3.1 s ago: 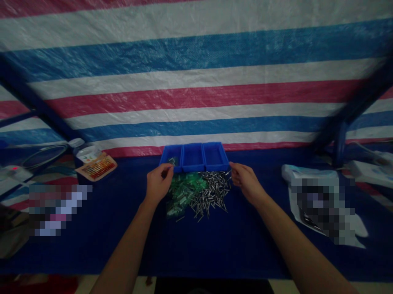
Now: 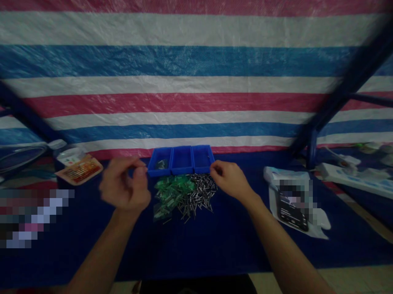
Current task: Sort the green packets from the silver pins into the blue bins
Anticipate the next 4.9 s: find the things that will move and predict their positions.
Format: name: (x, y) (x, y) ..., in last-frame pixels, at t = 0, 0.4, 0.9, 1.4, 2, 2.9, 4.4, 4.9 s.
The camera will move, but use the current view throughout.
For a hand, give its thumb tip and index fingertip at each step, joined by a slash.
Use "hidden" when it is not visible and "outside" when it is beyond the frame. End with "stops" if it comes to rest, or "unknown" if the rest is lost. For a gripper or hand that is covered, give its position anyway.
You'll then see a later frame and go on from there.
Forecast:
pile of silver pins: (199, 194) (199, 194) (199, 194) (199, 194) (199, 194) (199, 194) (185, 205) (186, 206)
silver pin: hidden hidden hidden hidden (197, 173) (209, 168) hidden hidden
left hand: (149, 167)/(150, 161) (163, 176)/(166, 174) (166, 177)/(169, 175) (168, 176)/(171, 175) (166, 176)/(169, 175) (165, 177)/(168, 175) (177, 191)/(179, 184) (169, 195)/(177, 189)
right hand: (213, 169)/(212, 171) (203, 180)/(200, 179) (193, 181)/(194, 180) (193, 179)/(193, 181) (199, 175)/(195, 169) (211, 166)/(212, 163) (191, 196)/(190, 188) (192, 194)/(191, 192)

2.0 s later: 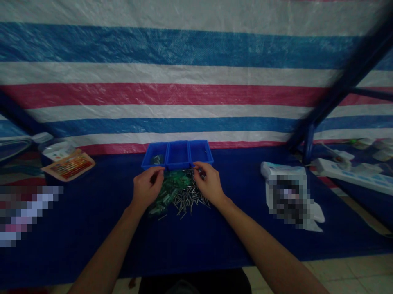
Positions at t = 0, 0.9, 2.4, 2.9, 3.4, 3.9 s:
pile of silver pins: (190, 196) (190, 196) (183, 200) (183, 201) (181, 202) (187, 199)
silver pin: (193, 167) (206, 162) hidden hidden hidden hidden
left hand: (162, 171)/(165, 170) (160, 171)/(163, 170) (174, 186)/(175, 179) (165, 190)/(173, 184) (173, 181)/(172, 182) (171, 177)/(177, 172)
right hand: (196, 170)/(191, 163) (209, 161)/(209, 158) (187, 191)/(186, 183) (188, 189)/(188, 187) (181, 194)/(183, 184) (195, 175)/(192, 175)

